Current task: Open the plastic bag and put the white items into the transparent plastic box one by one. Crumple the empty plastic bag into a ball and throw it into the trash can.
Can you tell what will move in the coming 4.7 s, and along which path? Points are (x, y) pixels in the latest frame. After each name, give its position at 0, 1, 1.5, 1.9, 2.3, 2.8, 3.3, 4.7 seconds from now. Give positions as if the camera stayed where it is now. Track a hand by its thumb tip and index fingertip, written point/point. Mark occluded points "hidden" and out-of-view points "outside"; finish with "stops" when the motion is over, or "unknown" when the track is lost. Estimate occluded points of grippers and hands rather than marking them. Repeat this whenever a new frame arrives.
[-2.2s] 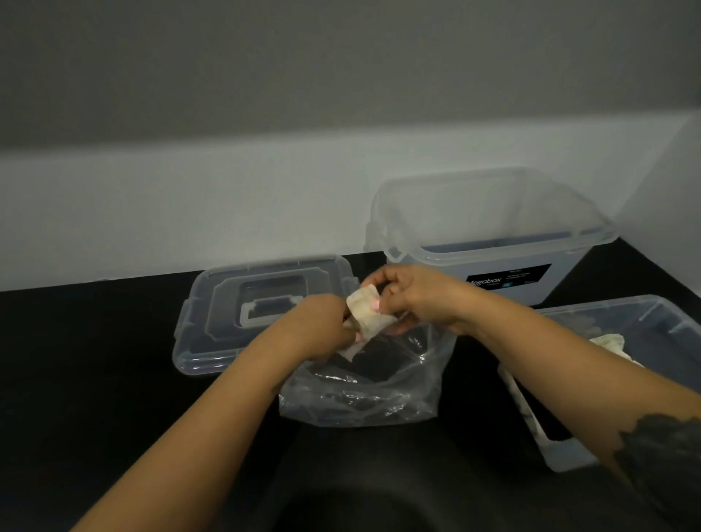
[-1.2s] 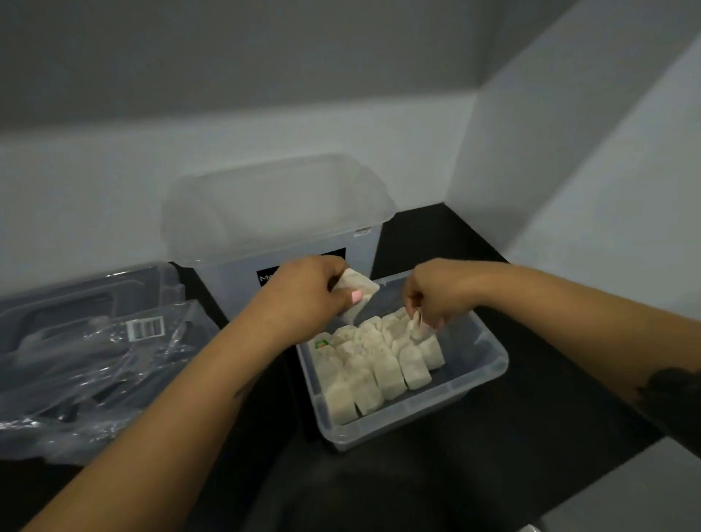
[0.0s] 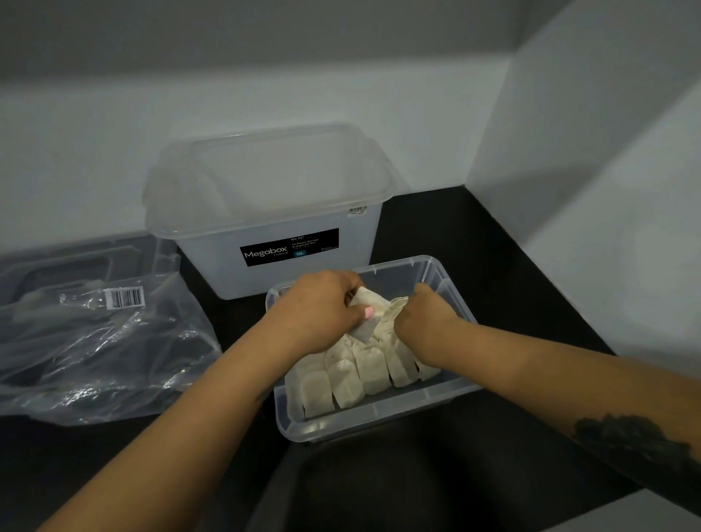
clear plastic bag with barcode: (107, 353) (107, 353) (107, 353) (107, 353) (107, 353) (107, 353) (138, 347) (168, 383)
small white packet: (368, 312) (381, 319) (378, 319) (378, 320) (375, 322) hidden hidden hidden
left hand: (374, 305)/(364, 302) (394, 322)/(389, 312) (395, 323)/(390, 314) (393, 322)/(389, 312) (372, 304)/(376, 298) (276, 272)/(277, 257) outside (42, 371)/(59, 321)
right hand: (421, 335)/(415, 322) (425, 354)/(405, 344) (425, 347)/(413, 335) (425, 336)/(410, 319) (413, 345)/(407, 321) (362, 307)/(366, 280) (129, 368)/(75, 301) (57, 326)/(27, 348)

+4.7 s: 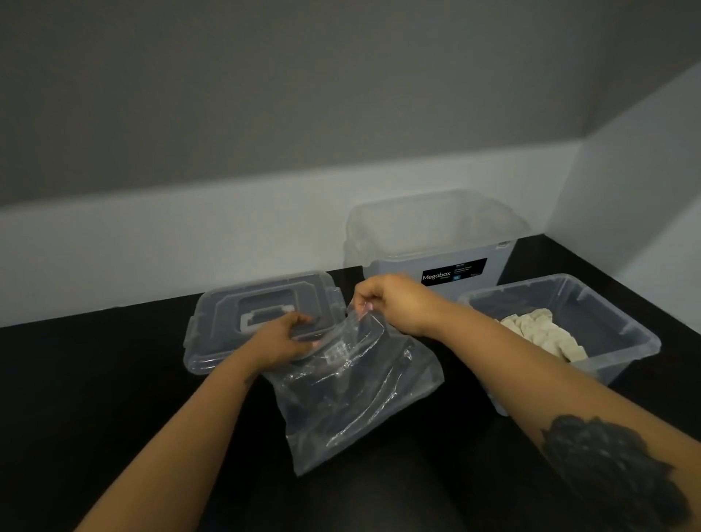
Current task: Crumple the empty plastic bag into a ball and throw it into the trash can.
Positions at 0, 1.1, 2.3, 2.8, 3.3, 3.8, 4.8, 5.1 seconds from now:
clear plastic bag with barcode: (353, 384) (346, 387) (365, 393) (382, 337) (478, 364) outside outside outside
left hand: (322, 349)/(315, 320) (339, 363)/(342, 348) (252, 306)/(310, 305) (384, 345)/(390, 328) (479, 368)/(480, 340) outside outside outside
right hand: (374, 304)/(361, 316) (318, 297)/(328, 253) (441, 327)/(425, 344) (472, 295)/(416, 314) (537, 390)/(527, 341) outside outside outside

